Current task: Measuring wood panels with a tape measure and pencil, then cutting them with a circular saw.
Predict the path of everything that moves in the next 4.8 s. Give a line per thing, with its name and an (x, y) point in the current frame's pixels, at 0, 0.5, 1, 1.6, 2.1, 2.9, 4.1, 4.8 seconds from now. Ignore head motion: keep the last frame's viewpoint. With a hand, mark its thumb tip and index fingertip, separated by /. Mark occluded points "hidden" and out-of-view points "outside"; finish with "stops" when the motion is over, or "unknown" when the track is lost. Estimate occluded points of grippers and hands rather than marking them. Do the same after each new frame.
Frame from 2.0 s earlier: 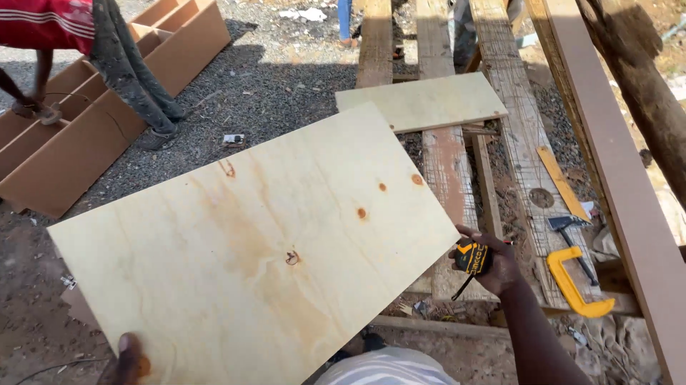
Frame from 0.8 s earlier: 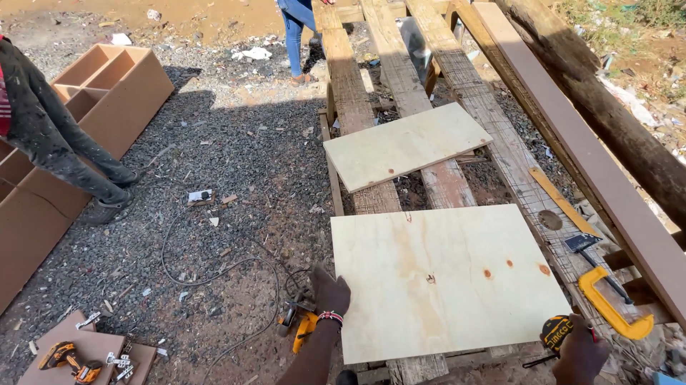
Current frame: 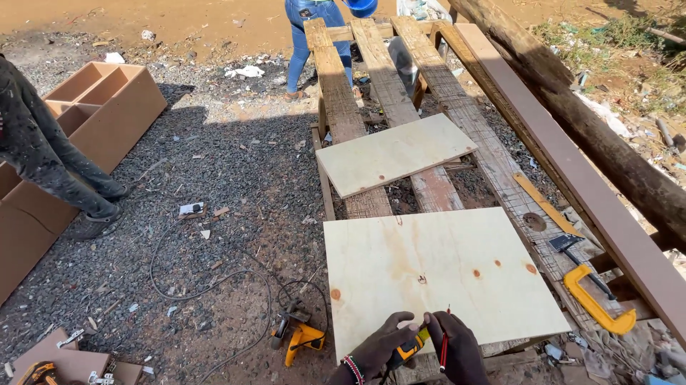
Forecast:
black and yellow tape measure: (408, 344) (338, 355) (327, 366) (318, 361) (323, 377) outside stops
red pencil: (445, 344) (571, 314) (565, 321) (559, 333) (561, 315) (497, 330) (459, 345) (458, 344)
left hand: (417, 322)/(417, 318) (355, 342)/(354, 345) (352, 343)/(328, 342) (349, 342)/(325, 339) (354, 355)/(332, 360) (355, 363)/(336, 374) stops
right hand: (428, 318)/(429, 329) (559, 303)/(546, 310) (564, 310)/(559, 309) (558, 318)/(560, 322) (558, 308)/(558, 308) (474, 322)/(462, 319) (436, 346)/(431, 342) (436, 348)/(431, 344)

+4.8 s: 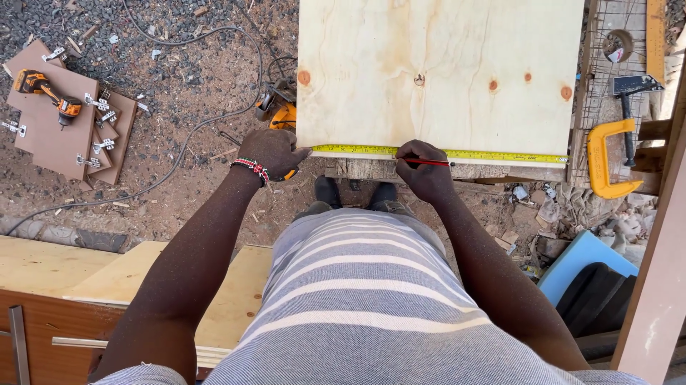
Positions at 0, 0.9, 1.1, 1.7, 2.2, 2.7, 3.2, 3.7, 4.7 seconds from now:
black and yellow tape measure: (285, 171) (275, 77) (270, 17) outside outside outside outside outside outside
red pencil: (426, 161) (456, 77) (439, 13) outside outside outside outside outside outside
left hand: (308, 147)/(289, 156) (314, 64)/(315, 71) (311, 0)/(311, 12) outside outside outside outside outside outside
right hand: (400, 159)/(397, 154) (419, 67)/(421, 65) (407, 3)/outside outside outside outside outside outside outside

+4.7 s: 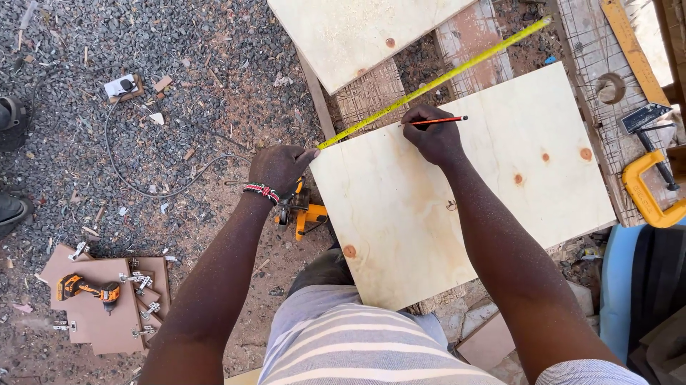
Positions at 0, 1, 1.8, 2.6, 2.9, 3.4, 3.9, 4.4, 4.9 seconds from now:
narrow plywood panel: (359, 27) outside (476, 134) (491, 147) (498, 161) (486, 177) (488, 180) (487, 175) (486, 174)
black and yellow tape measure: (292, 187) (265, 278) (275, 261) hidden hidden hidden hidden hidden hidden
red pencil: (435, 121) (425, 32) (574, 187) (532, 168) (531, 162) (512, 170) (514, 172) stops
left hand: (317, 151)/(305, 164) (269, 258)/(267, 251) (278, 237)/(278, 232) (449, 236)/(431, 190) (459, 240)/(439, 182) (449, 241)/(433, 179) stops
right hand: (408, 128)/(403, 123) (399, 24)/(418, 46) (535, 170)/(537, 166) (528, 165)/(551, 150) (514, 156)/(549, 144) (490, 169)/(522, 154) (493, 172)/(524, 157) stops

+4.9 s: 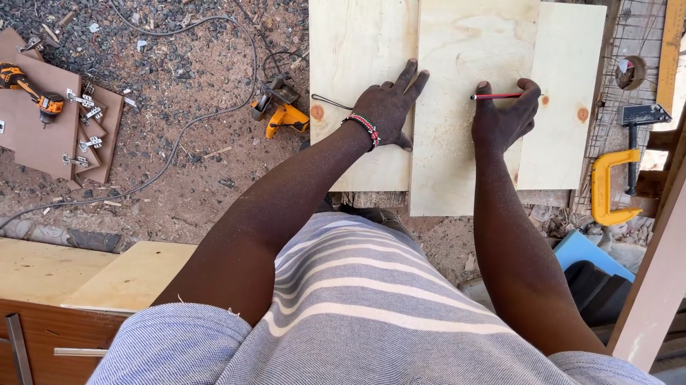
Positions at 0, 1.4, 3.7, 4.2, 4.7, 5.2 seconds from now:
wide plywood panel: (397, 91) (397, 91) (400, 97) (384, 87) (390, 87) (381, 104)
narrow plywood panel: (474, 83) (474, 82) (437, 117) stops
red pencil: (502, 96) (501, 95) (302, 180) (296, 164) (295, 176) (279, 186)
yellow C-clamp: (608, 189) (608, 189) hidden hidden (562, 252) (570, 278)
left hand: (408, 152)/(426, 73) (409, 153)/(426, 72) (317, 166)/(312, 174) (311, 158)/(303, 156) (305, 170)/(299, 155) (286, 182)/(286, 165)

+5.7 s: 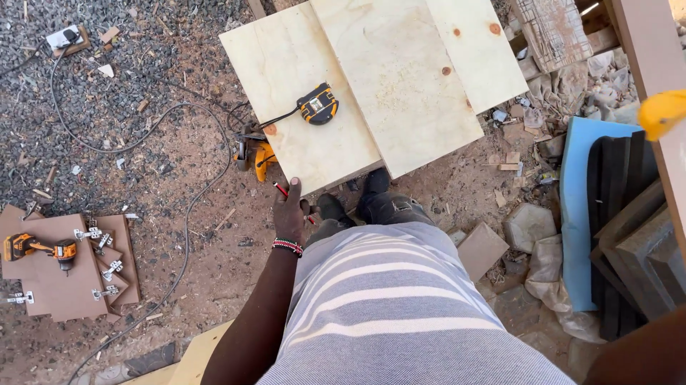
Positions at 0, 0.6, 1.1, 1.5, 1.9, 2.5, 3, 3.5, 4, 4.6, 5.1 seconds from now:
wide plywood panel: (343, 86) (345, 77) (345, 77) (345, 77) (345, 77) (345, 77) (345, 77) (345, 77) (345, 77) (341, 76) (327, 85)
red pencil: (286, 194) (385, 126) (578, 90) (551, 68) (580, 65) (526, 47) (564, 95) (530, 59) (548, 67) (344, 173) (358, 211)
yellow C-clamp: (662, 111) (574, 169) (557, 110) (530, 110) (527, 112) (511, 102) (522, 101) (501, 103) (495, 110) (501, 96) (502, 98)
left hand: (294, 180)/(295, 177) (408, 102)/(410, 95) (569, 84)/(579, 35) (549, 66)/(543, 41) (570, 69)/(580, 34) (522, 48)/(512, 32) (574, 95)/(561, 97) (527, 63)/(510, 44) (537, 71)/(530, 51) (348, 159)/(366, 174) (331, 178)/(333, 184)
right hand: outside/(655, 143) (572, 167)/(575, 156) (547, 118)/(546, 110) (526, 123)/(527, 113) (511, 122)/(512, 109) (512, 113)/(509, 107) (518, 115)/(512, 106) (502, 115)/(499, 107) (488, 124)/(485, 112) (501, 110)/(499, 103) (504, 115)/(500, 102)

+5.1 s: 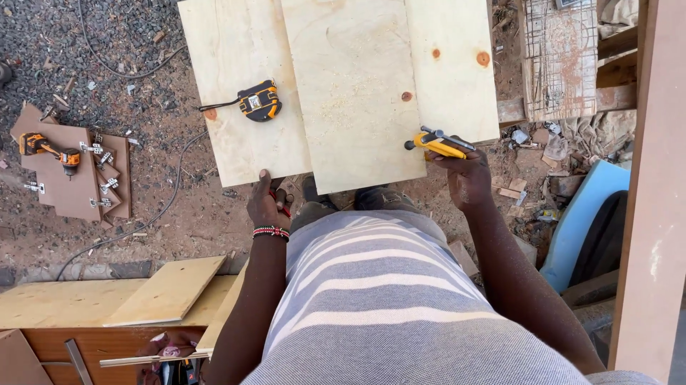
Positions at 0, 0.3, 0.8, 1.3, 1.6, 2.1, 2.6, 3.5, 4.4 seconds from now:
wide plywood panel: (289, 75) (284, 80) (270, 96) stops
narrow plywood panel: (352, 70) (352, 70) (352, 70) (352, 70) (329, 99) (317, 101) (314, 102) (301, 112) (303, 105)
red pencil: (285, 211) (268, 204) (247, 223) (248, 210) (286, 202) (280, 198) (282, 198) (258, 200) (406, 215)
yellow C-clamp: (441, 145) (437, 154) (409, 178) (409, 178) (416, 177) (414, 176) (416, 177) (414, 177) (406, 163)
left hand: (265, 173)/(269, 178) (251, 172)/(257, 178) (236, 186)/(245, 192) (264, 210)/(260, 219) (296, 209)/(300, 209) (296, 200)/(273, 211) (296, 199)/(278, 211) (270, 198)/(258, 215) (386, 212)/(428, 186)
right hand: (438, 163)/(438, 149) (433, 165)/(434, 156) (402, 190)/(406, 182) (404, 190)/(408, 181) (410, 188)/(414, 182) (412, 189)/(413, 179) (414, 191)/(414, 181) (409, 191)/(415, 180) (396, 187)/(401, 176)

